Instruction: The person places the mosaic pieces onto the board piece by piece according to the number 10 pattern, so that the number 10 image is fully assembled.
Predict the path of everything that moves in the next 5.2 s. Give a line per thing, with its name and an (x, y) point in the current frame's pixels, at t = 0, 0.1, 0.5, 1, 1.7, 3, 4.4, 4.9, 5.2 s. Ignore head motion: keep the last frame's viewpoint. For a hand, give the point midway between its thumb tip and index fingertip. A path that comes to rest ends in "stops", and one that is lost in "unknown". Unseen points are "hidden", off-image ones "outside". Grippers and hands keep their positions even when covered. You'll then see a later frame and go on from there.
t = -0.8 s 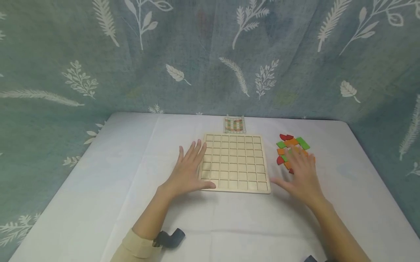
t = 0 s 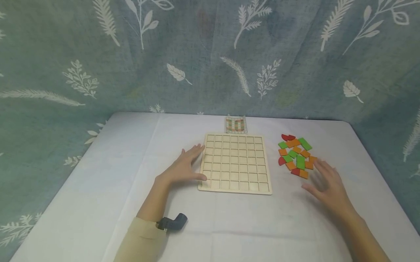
orange square tile: (304, 174) (304, 174) (304, 174) (304, 174) (304, 175) (280, 168) (243, 152) (227, 152) (220, 148)
right hand: (299, 173) (299, 174) (299, 176) (298, 175) (298, 176) (274, 168) (237, 152) (221, 152) (214, 148)

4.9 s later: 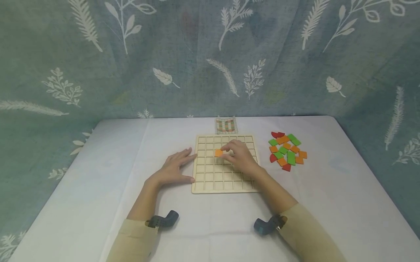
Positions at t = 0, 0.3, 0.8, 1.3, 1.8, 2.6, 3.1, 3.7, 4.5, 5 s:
orange square tile: (219, 153) (212, 149) (203, 148) stops
right hand: (212, 153) (205, 150) (197, 147) (195, 145) (199, 145) (214, 143) (232, 142) (254, 154) (278, 166) (277, 167)

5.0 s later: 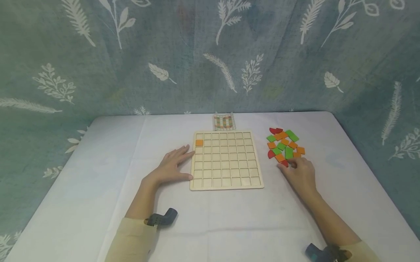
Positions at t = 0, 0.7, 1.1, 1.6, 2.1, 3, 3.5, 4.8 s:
red quarter-circle tile: (285, 164) (281, 165) (275, 165) (265, 163) (255, 160) (233, 166) (228, 171) (227, 172)
right hand: (275, 164) (272, 168) (266, 167) (257, 165) (247, 162) (226, 167) (220, 172) (223, 171)

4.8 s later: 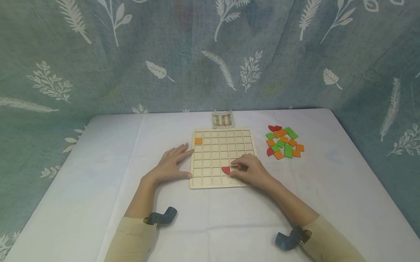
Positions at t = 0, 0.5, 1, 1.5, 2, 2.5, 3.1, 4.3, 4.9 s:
orange square tile: (278, 155) (278, 155) (278, 155) (278, 155) (277, 155) (273, 155) (258, 152) (224, 148) (210, 147)
right hand: (223, 170) (236, 168) (254, 163) (265, 159) (270, 157) (265, 157) (250, 153) (217, 148) (202, 147)

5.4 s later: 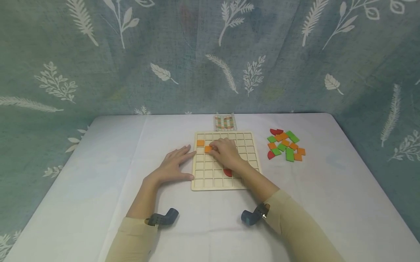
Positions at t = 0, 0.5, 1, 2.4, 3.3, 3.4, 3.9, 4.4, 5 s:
red quarter-circle tile: (271, 155) (271, 155) (271, 155) (271, 155) (271, 157) (270, 157) (270, 160) (269, 161) (259, 165)
right hand: (201, 149) (201, 148) (209, 150) (256, 151) (262, 157) (262, 158) (261, 159) (258, 160) (248, 166)

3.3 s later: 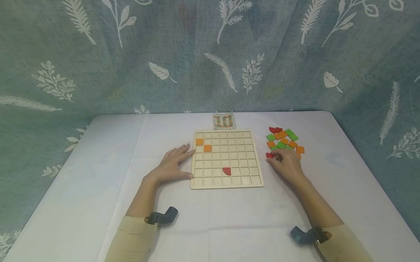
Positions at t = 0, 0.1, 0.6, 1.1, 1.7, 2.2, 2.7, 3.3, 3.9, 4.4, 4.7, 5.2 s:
red quarter-circle tile: (270, 155) (269, 156) (269, 159) (268, 159) (258, 163) (247, 170) stops
right hand: (261, 156) (261, 156) (260, 158) (257, 158) (247, 165) (237, 171) (235, 171) (233, 171) (235, 170) (242, 163) (247, 158) (258, 152)

